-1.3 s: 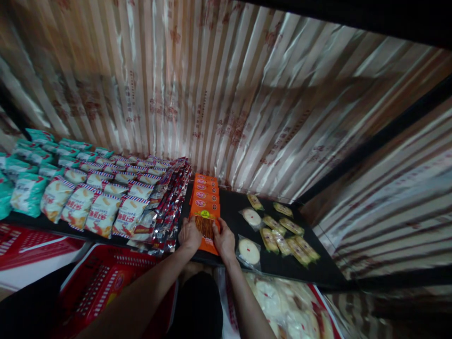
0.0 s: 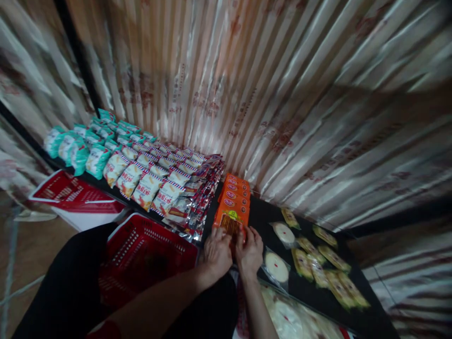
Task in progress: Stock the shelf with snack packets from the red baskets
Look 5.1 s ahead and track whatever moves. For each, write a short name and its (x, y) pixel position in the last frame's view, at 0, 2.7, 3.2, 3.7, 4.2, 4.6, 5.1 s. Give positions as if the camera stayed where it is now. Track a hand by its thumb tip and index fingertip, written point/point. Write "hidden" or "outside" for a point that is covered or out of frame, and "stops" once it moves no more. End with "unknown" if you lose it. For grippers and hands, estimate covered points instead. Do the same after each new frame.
orange snack packet: hidden (138, 268) (119, 282) (169, 285) (228, 256) (230, 243) (231, 240)
right hand: (242, 233)/(243, 227) (144, 284)/(135, 280) (149, 271)/(155, 256) (187, 287)/(187, 292) (245, 259)/(242, 259) (247, 244)/(249, 240) (246, 242)/(248, 238)

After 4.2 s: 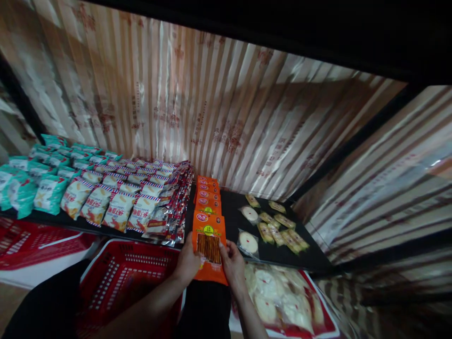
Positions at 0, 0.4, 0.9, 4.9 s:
orange snack packet: (208, 247) (210, 235) (210, 233) (209, 222)
left hand: (200, 254)/(195, 232) (199, 239)/(201, 227) (199, 237)/(201, 228) (122, 334)/(120, 334)
right hand: (222, 243)/(220, 245) (222, 231)/(224, 228) (221, 231)/(223, 227) (138, 307)/(138, 298)

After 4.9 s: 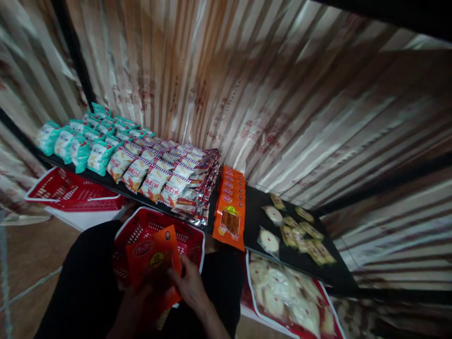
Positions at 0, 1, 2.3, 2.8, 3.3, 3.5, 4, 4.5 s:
orange snack packet: (155, 270) (234, 238) (234, 235) (230, 232) stops
red plastic basket with white rim: (160, 252) (160, 252) (160, 252) (158, 256) (155, 254) (147, 250) (140, 237) (140, 237)
left hand: (153, 284)/(151, 284) (226, 235)/(226, 221) (228, 236)/(231, 226) (214, 288)/(223, 275) (195, 294)/(205, 282) (193, 296)/(203, 284) (186, 306)/(199, 301) (219, 324)/(231, 320)
right hand: (169, 268)/(168, 262) (248, 236)/(245, 233) (244, 230)/(247, 226) (243, 229)/(247, 225) (242, 228)/(246, 225) (242, 229)/(246, 225) stops

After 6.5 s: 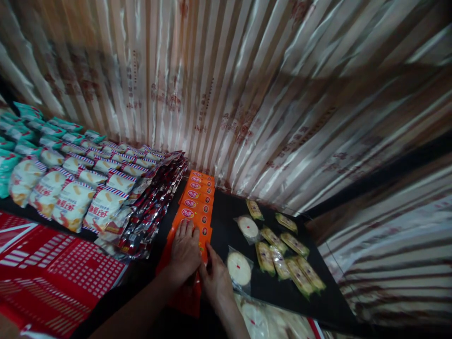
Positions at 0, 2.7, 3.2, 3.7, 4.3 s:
orange snack packet: (185, 268) (175, 253) stops
left hand: (195, 243)/(197, 226) (202, 217)/(197, 201) (199, 218)/(194, 203) (198, 217)/(194, 202) (200, 248)/(203, 229)
right hand: (203, 261)/(207, 244) (223, 193)/(220, 191) unknown

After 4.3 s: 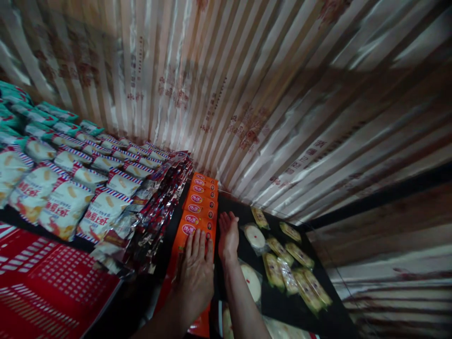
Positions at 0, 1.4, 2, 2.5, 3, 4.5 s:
left hand: (209, 261)/(212, 239) (199, 248)/(200, 231) (201, 249)/(204, 226) (207, 245)/(204, 226) (204, 246)/(204, 226) (205, 233)/(201, 216)
right hand: (238, 217)/(230, 212) (226, 219)/(223, 212) (227, 200)/(224, 195) (225, 198)/(222, 191) unknown

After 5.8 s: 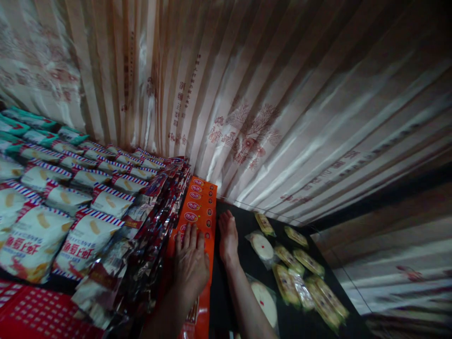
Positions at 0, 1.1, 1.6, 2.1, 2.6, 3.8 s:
left hand: (209, 251)/(204, 232) (206, 250)/(202, 230) (208, 250)/(203, 230) (208, 251)/(204, 230) (210, 263)/(207, 241) (205, 271)/(204, 245)

